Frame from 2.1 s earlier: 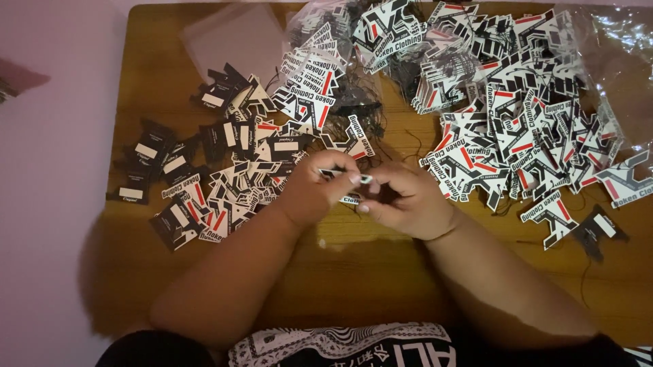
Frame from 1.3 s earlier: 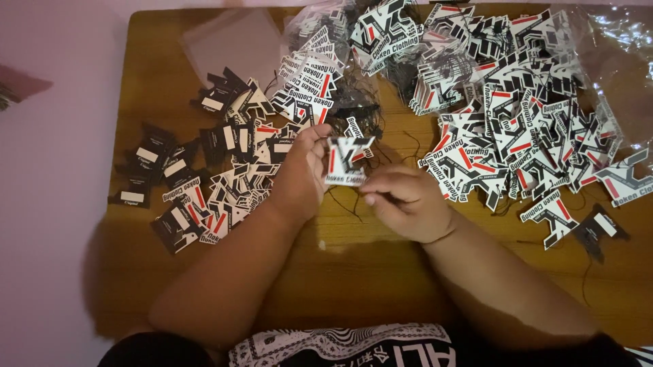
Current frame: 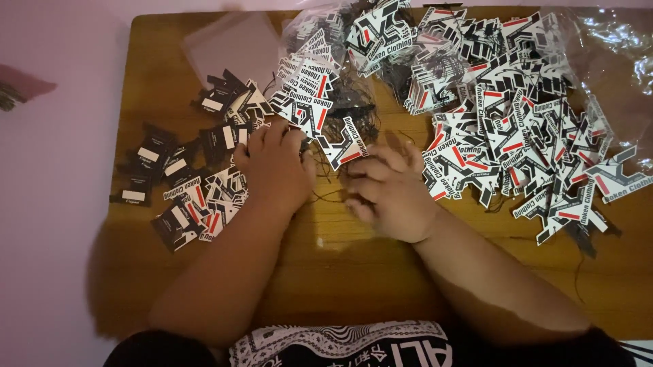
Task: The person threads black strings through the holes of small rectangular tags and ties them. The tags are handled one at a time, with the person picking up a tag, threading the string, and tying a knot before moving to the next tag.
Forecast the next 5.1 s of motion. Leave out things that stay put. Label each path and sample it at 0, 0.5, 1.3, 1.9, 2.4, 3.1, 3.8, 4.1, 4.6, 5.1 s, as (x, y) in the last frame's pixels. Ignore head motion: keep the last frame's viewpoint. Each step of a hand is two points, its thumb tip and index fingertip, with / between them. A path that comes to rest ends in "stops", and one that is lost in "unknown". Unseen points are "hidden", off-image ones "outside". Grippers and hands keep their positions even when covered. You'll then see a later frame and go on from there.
white, black and red logo tag with black back: (297, 146) (307, 147) (338, 159) (363, 181) (339, 160) (318, 157) (329, 157) (334, 154) (347, 177) (356, 189)
thin black string: hidden hidden (358, 171) (373, 166) (385, 162) (374, 165) (386, 153) (396, 158) (371, 159) hidden
left hand: (308, 154)/(302, 140) (317, 146)/(311, 136) (315, 153)/(316, 136) (368, 233)/(352, 191) (331, 169)/(331, 177) (302, 140)/(317, 145) (338, 162)/(339, 159) (338, 158)/(338, 135) (337, 169)/(350, 157) (348, 185)/(355, 159)
right hand: (344, 201)/(350, 190) (344, 205)/(351, 199) (356, 182)/(351, 177) (357, 176)/(360, 170) (411, 152)/(415, 147) (392, 165)/(387, 165) (396, 156)/(399, 161) (401, 162)/(407, 164) (377, 166)/(374, 155) (363, 181)/(359, 177)

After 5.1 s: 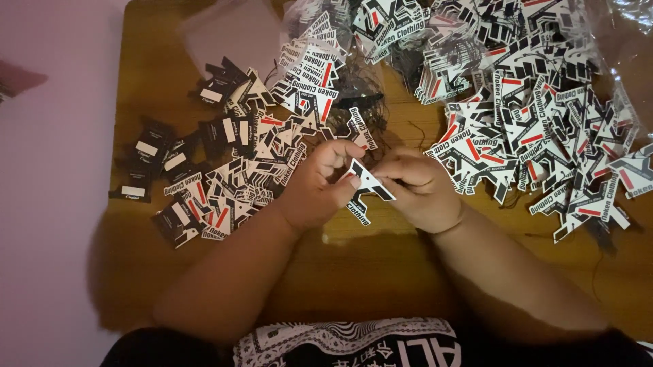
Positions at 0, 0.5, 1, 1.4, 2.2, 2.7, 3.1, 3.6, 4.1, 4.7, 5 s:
white, black and red logo tag with black back: (363, 190) (366, 195) (365, 187) (364, 182) (370, 180) (369, 186) (368, 189) (363, 197) (355, 169) (353, 173) (355, 190)
left hand: (354, 182)/(362, 155) (359, 184)/(368, 159) (358, 180)/(362, 157) (359, 175)/(362, 152) (360, 187)/(366, 170) (364, 186)/(371, 169) (358, 184)/(368, 167) (355, 189)/(367, 174) (346, 159)/(353, 147) (350, 173)/(351, 156) (358, 189)/(361, 173)
right hand: (371, 178)/(367, 175) (374, 178)/(369, 180) (371, 179)/(360, 177) (388, 186)/(359, 169) (369, 180)/(366, 172) (385, 163)/(383, 169) (418, 136)/(413, 139) (450, 143)/(436, 139) (374, 178)/(371, 171) (378, 169)/(374, 167) (379, 170)/(379, 174)

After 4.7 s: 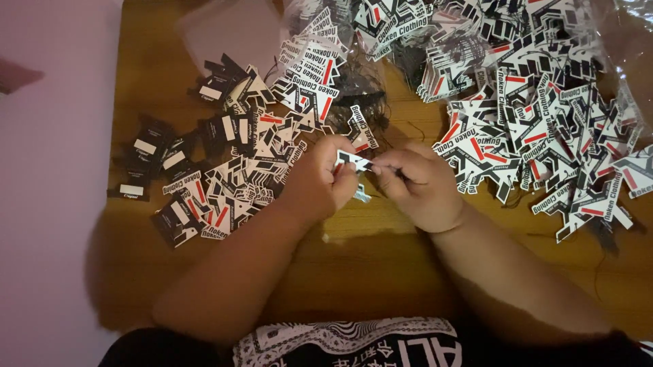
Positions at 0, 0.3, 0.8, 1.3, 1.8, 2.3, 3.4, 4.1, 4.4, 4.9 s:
white, black and red logo tag with black back: (354, 172) (356, 189) (352, 173) (342, 165) (353, 177) (349, 169) (346, 171) (349, 184) (347, 183) (346, 168)
thin black string: (371, 166) (377, 169) (364, 170) (363, 166) (373, 171) (372, 171) (370, 170) (371, 184) stops
left hand: (351, 172)/(352, 155) (359, 188)/(363, 172) (346, 161)/(343, 154) (344, 155)/(339, 145) (358, 185)/(358, 175) (356, 169)/(346, 158) (361, 173)/(357, 166) (370, 193)/(355, 181) (369, 192)/(353, 180) (363, 171)/(357, 159)
right hand: (380, 168)/(376, 166) (381, 169)/(381, 173) (368, 175)/(369, 178) (370, 175)/(368, 170) (381, 165)/(379, 161) (368, 175)/(371, 178) (369, 179)/(370, 181) (377, 173)/(380, 189) (375, 173)/(379, 189) (372, 180)/(376, 184)

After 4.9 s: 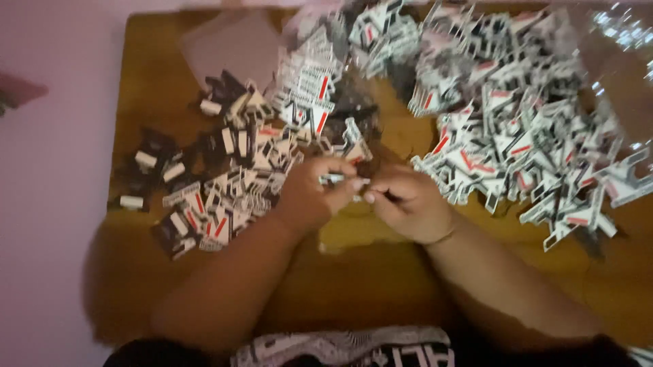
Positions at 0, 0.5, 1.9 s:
white, black and red logo tag with black back: (342, 182) (344, 189) (353, 166)
left hand: (358, 185)/(352, 174) (359, 191)/(357, 178) (313, 158)/(322, 143)
right hand: (366, 194)/(370, 198) (365, 195)/(368, 188) (362, 206)/(356, 206)

